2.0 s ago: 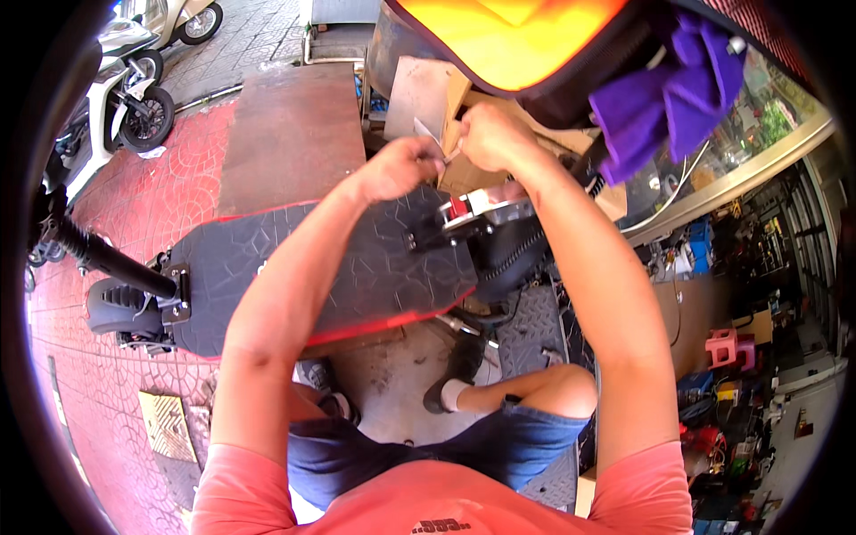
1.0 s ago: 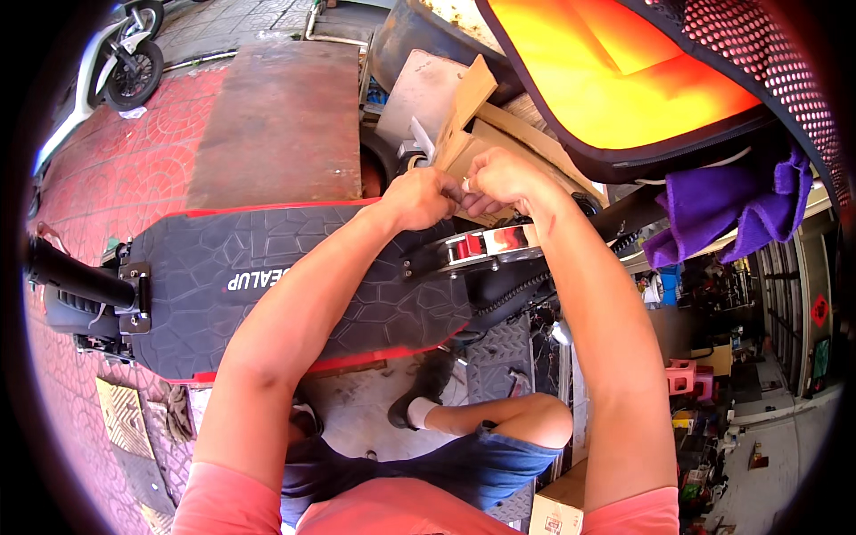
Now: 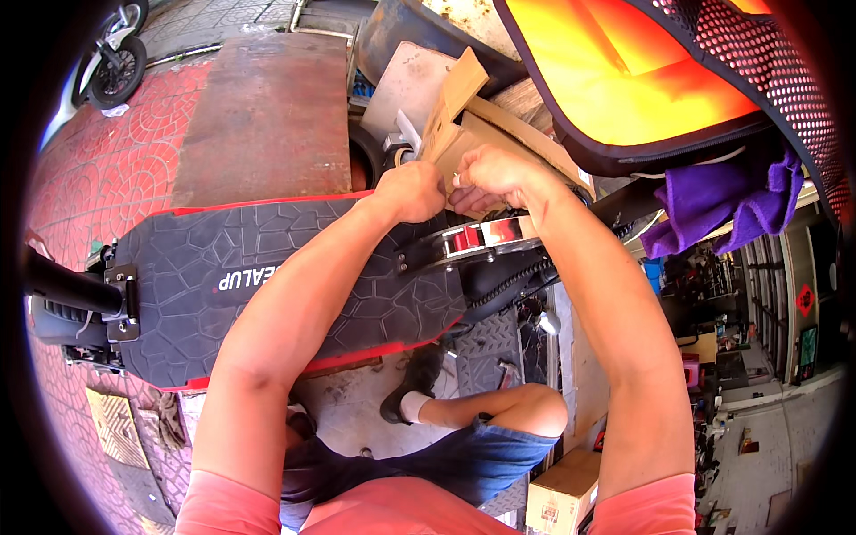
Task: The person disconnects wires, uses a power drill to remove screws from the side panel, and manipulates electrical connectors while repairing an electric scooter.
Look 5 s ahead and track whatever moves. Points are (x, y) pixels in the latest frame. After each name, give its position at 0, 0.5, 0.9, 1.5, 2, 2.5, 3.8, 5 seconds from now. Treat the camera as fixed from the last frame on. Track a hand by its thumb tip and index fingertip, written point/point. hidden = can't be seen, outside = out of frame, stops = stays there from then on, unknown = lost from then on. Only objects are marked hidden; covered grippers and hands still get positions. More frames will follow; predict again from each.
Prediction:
left hand: (439, 201)/(436, 197) (438, 203)/(430, 196) (437, 202)/(432, 197) (433, 216)/(428, 205) (432, 214)/(429, 203) (431, 216)/(435, 207) (447, 213)/(449, 210) (458, 213)/(463, 206)
right hand: (457, 180)/(453, 185) (456, 182)/(447, 189) (453, 186)/(449, 190) (450, 185)/(447, 186) (449, 191)/(449, 188) (461, 203)/(462, 195) (475, 207)/(469, 197) (483, 204)/(474, 190)

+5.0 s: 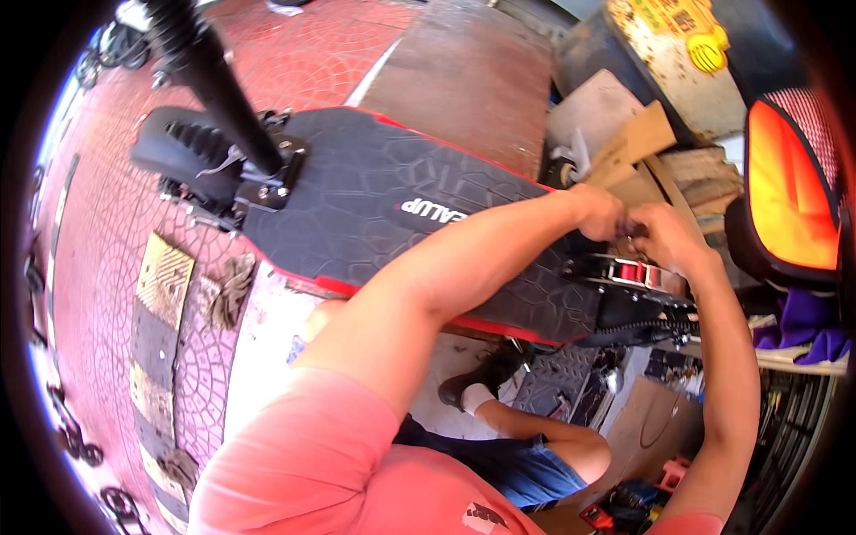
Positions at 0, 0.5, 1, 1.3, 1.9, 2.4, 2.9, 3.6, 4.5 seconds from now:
scooter wires with white connector: (629, 230) (634, 222) (634, 220) (641, 229) (636, 224) (635, 234) (640, 218) (643, 231) (648, 224)
left hand: (612, 244)/(616, 239) (612, 237)/(616, 238) (618, 237)/(621, 237) (621, 242)/(625, 242) (619, 241)/(623, 237) (622, 242)/(627, 238) (623, 238)/(626, 231) (623, 238)/(627, 232) (631, 224)/(634, 222)
right hand: (639, 246)/(636, 231) (632, 235)/(638, 222) (639, 232)/(640, 218) (643, 247)/(649, 238) (634, 228)/(640, 230) (635, 243)/(643, 246) (637, 221)/(642, 228) (637, 240)/(647, 240) (641, 230)/(649, 237)

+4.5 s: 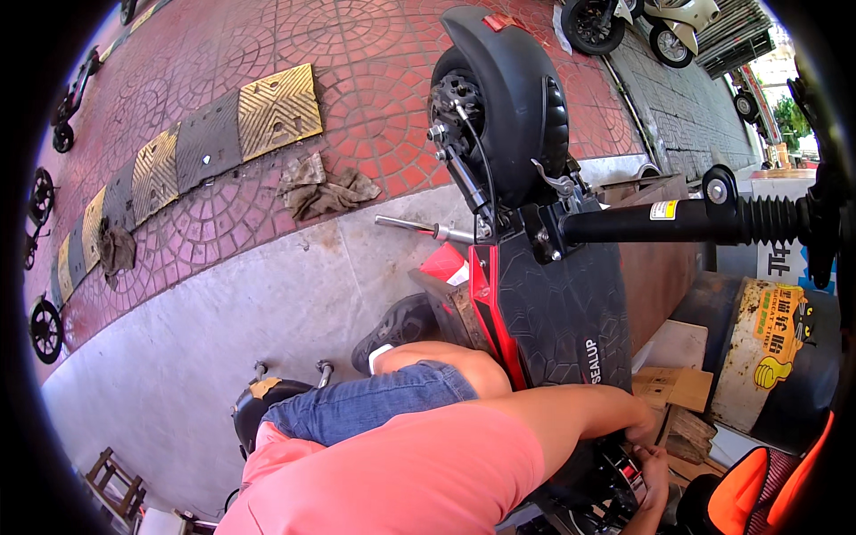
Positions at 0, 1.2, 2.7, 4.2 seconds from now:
scooter wires with white connector: (639, 448) (641, 448) (644, 422) (644, 435)
left hand: (629, 439)/(629, 438) (626, 446)/(629, 443) (560, 324)/(561, 307) (467, 12)/(478, 20)
right hand: (634, 449)/(635, 457) (638, 448)/(638, 452) (641, 430)/(636, 422) (642, 443)/(642, 439)

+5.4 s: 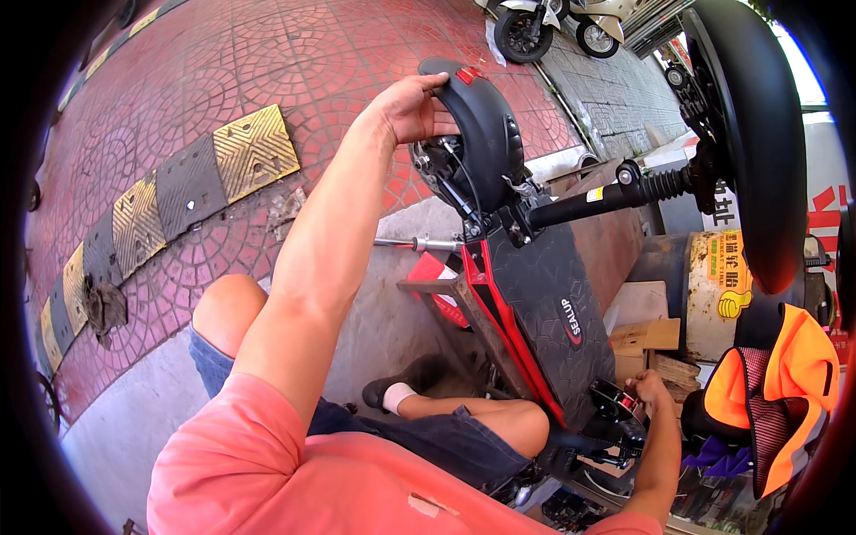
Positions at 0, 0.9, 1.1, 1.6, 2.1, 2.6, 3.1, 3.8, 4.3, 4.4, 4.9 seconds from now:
left hand: (445, 73)/(466, 86) (421, 65)/(430, 75) (417, 65)/(427, 75) (415, 64)/(425, 75) (413, 60)/(418, 71) (413, 61)/(418, 72) (416, 61)/(421, 72) (443, 4)/(439, 4) (576, 74)/(591, 68) (536, 74)/(563, 66) (578, 84)/(566, 81)
right hand: (627, 383)/(629, 390) (625, 378)/(626, 381) (624, 381)/(625, 385) (624, 380)/(621, 385) (621, 373)/(621, 378) (628, 355)/(620, 361) (641, 344)/(638, 345) (475, 473)/(472, 470) (384, 458)/(383, 459) (380, 457)/(381, 461) (402, 496)/(398, 494)

